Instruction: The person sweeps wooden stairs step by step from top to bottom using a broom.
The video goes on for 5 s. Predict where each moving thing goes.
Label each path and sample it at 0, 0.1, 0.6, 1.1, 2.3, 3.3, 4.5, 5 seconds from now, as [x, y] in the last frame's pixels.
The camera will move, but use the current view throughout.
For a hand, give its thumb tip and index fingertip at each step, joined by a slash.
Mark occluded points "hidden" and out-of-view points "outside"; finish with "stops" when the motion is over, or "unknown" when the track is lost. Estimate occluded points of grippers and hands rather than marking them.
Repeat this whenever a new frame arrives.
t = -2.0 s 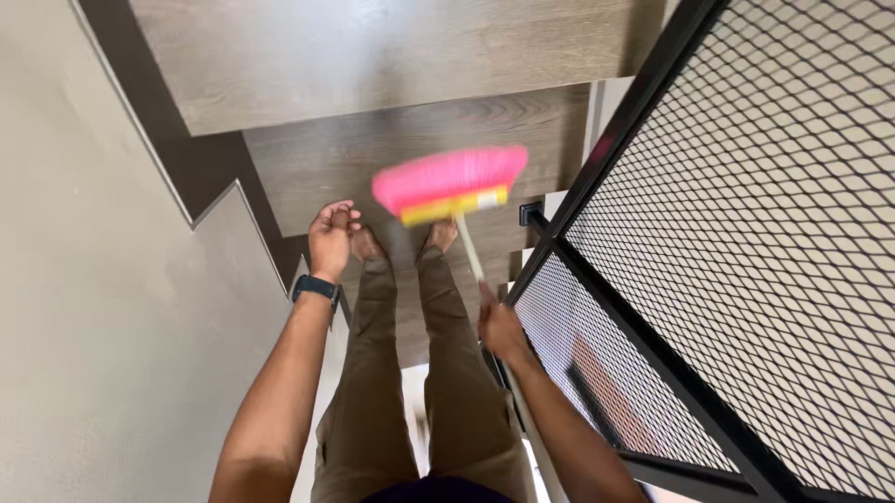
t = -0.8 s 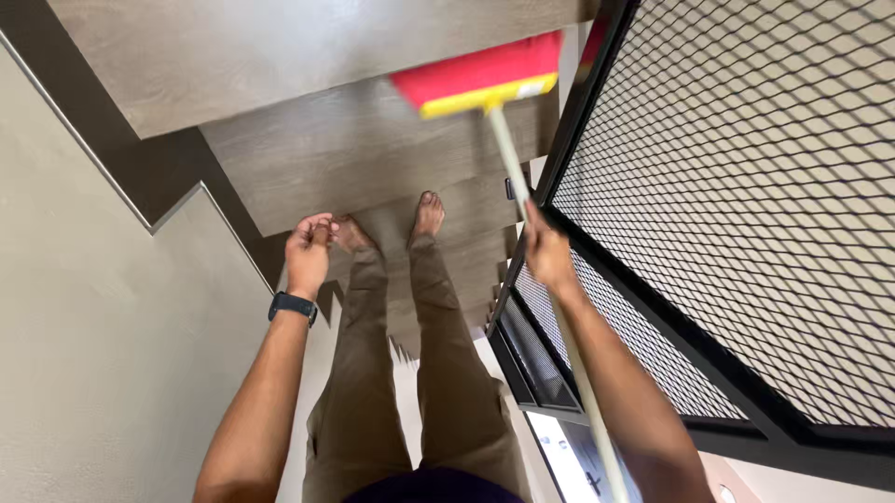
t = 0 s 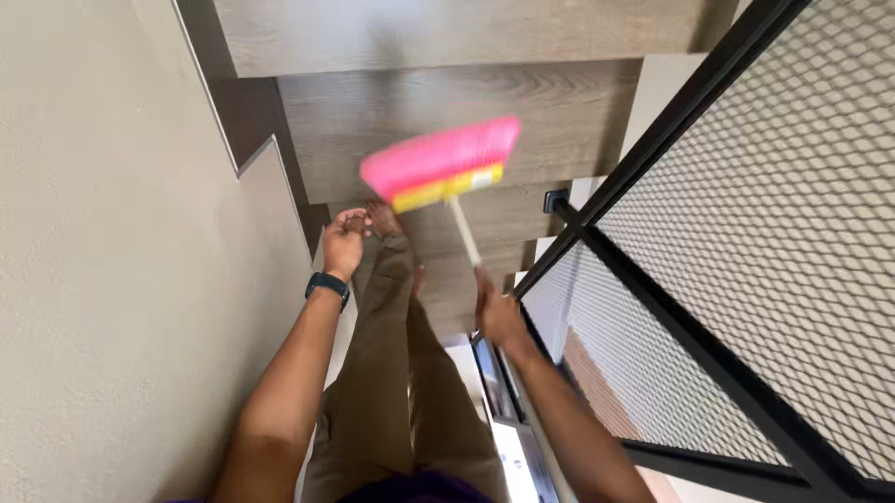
broom with pink bristles, yellow head and cream handle: [449, 189] [444, 233] [335, 69] [436, 243] [542, 151] [537, 184] [380, 145] [274, 70]
left hand: [356, 210]/[363, 209] [356, 213]/[362, 213] [314, 149]/[322, 145] [317, 191]/[327, 186] [394, 205]/[400, 201] [420, 212]/[425, 211] [332, 197]/[338, 195] [268, 144]/[275, 140]
right hand: [482, 284]/[478, 261] [490, 336]/[485, 305] [402, 219]/[395, 169] [520, 359]/[495, 318] [579, 259]/[577, 271] [526, 288]/[530, 268] [420, 257]/[419, 231] [348, 225]/[344, 178]

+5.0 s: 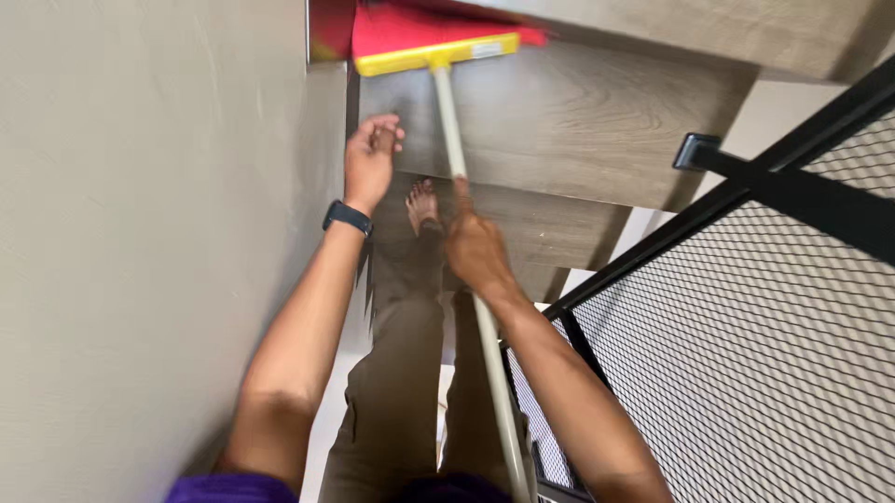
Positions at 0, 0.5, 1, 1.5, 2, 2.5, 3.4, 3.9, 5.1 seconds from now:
broom with pink bristles, yellow head and cream handle: [438, 56] [449, 225] [406, 157] [542, 241] [613, 165] [585, 216] [527, 282] [586, 193] [563, 139]
left hand: [392, 124]/[397, 121] [387, 172]/[395, 171] [415, 222]/[421, 215] [445, 222]/[450, 217] [458, 243]/[462, 239] [467, 237]/[472, 234] [464, 242]/[468, 239] [469, 248]/[473, 245] [522, 221]/[532, 206]
right hand: [463, 221]/[469, 175] [501, 364]/[495, 325] [474, 234]/[478, 231] [564, 325]/[555, 301] [611, 256]/[613, 231] [575, 303]/[570, 305] [541, 385]/[538, 359] [596, 293]/[595, 272] [563, 267]/[566, 234]

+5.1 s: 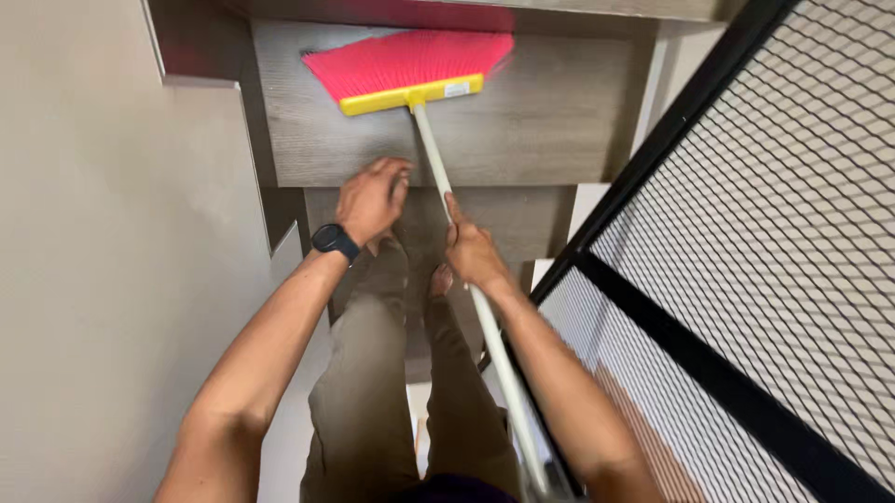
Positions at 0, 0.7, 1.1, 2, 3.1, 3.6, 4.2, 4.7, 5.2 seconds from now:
broom with pink bristles, yellow head and cream handle: [414, 95] [409, 175] [354, 142] [500, 182] [393, 102] [386, 164] [264, 17] [283, 136] [324, 128]
left hand: [398, 188]/[405, 172] [468, 240]/[462, 235] [420, 174]/[420, 165] [496, 241]/[505, 241] [424, 180]/[417, 171] [416, 242]/[422, 228] [354, 124]/[323, 117] [364, 191]/[357, 190] [357, 190]/[344, 152]
right hand: [449, 228]/[449, 195] [489, 272]/[474, 240] [441, 192]/[456, 196] [500, 271]/[504, 251] [431, 224]/[433, 199] [423, 279]/[426, 253] [338, 167]/[340, 141] [375, 223]/[359, 191] [414, 200]/[429, 206]

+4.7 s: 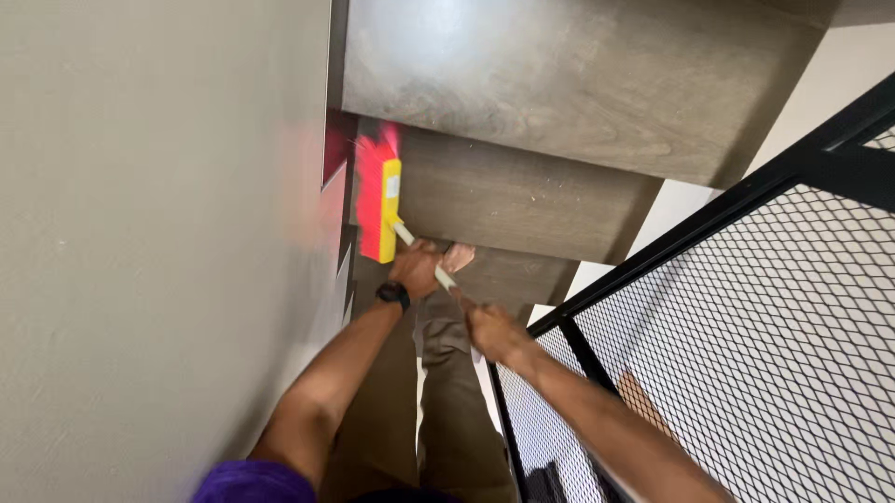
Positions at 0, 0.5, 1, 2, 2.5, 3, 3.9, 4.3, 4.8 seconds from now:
broom with pink bristles, yellow head and cream handle: [390, 215] [426, 210] [431, 236] [536, 285] [503, 331] [458, 253] [651, 253] [687, 221] [593, 229]
left hand: [447, 271]/[439, 266] [439, 266]/[435, 231] [452, 255]/[447, 233] [446, 244]/[446, 237] [437, 237]/[441, 230] [441, 196]/[444, 192] [519, 243]/[519, 239] [508, 251]/[507, 243] [455, 220]/[456, 216]
right hand: [470, 321]/[457, 285] [500, 296]/[508, 299] [501, 345]/[487, 314] [544, 403]/[547, 380] [516, 434]/[516, 405] [483, 369]/[482, 341] [621, 367]/[630, 345] [637, 336]/[643, 315] [612, 390]/[613, 356]

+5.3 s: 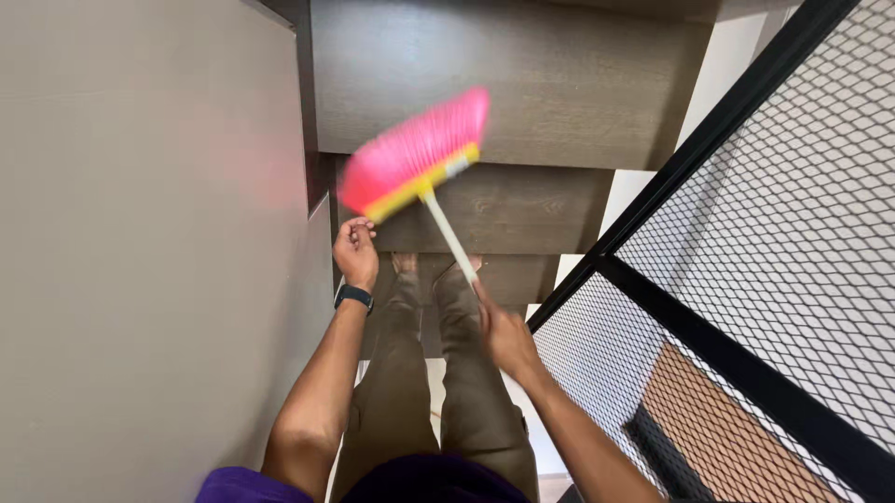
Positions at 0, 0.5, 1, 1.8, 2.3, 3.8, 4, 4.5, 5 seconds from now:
broom with pink bristles, yellow head and cream handle: [422, 184] [355, 227] [410, 245] [506, 282] [458, 246] [513, 202] [520, 191] [491, 222] [423, 210]
left hand: [360, 222]/[366, 221] [359, 239]/[361, 238] [359, 239]/[364, 238] [421, 254]/[427, 259] [417, 271]/[423, 274] [444, 240]/[447, 241] [439, 221]/[443, 222] [426, 235]/[433, 234] [374, 235]/[395, 233]
right hand: [482, 310]/[480, 278] [432, 307]/[423, 289] [486, 326]/[481, 311] [527, 360]/[525, 344] [508, 338]/[502, 320] [530, 297]/[530, 277] [528, 287]/[533, 258] [535, 346]/[534, 314] [475, 319]/[471, 289]

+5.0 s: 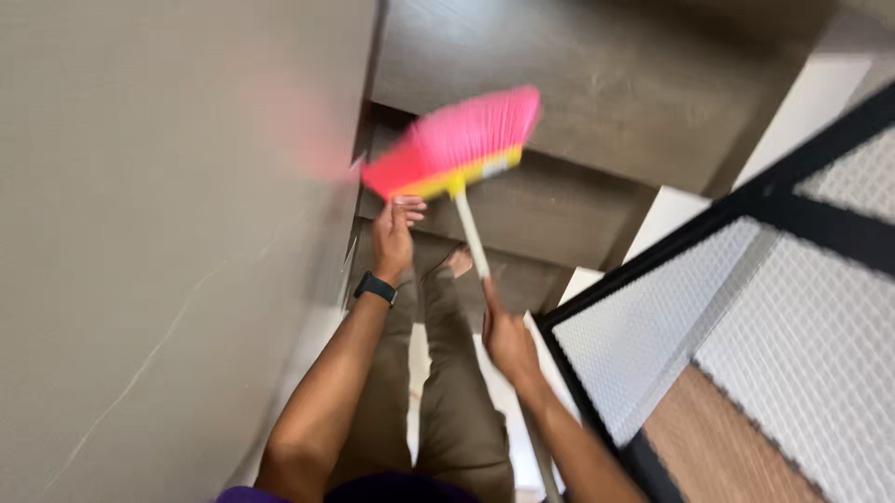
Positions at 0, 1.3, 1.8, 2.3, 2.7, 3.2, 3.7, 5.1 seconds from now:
broom with pink bristles, yellow head and cream handle: [454, 179] [399, 176] [511, 292] [481, 207] [591, 239] [515, 292] [542, 229] [408, 275]
left hand: [396, 196]/[418, 198] [402, 224]/[410, 226] [423, 240]/[427, 240] [444, 253]/[446, 255] [462, 269]/[463, 271] [457, 277]/[459, 274] [448, 289]/[451, 285] [375, 268]/[378, 267]
right hand: [489, 309]/[491, 276] [469, 259]/[445, 233] [524, 366]/[522, 352] [495, 295]/[488, 279] [576, 319]/[580, 304] [504, 370]/[510, 353] [536, 319]/[537, 319] [434, 359]/[431, 333]

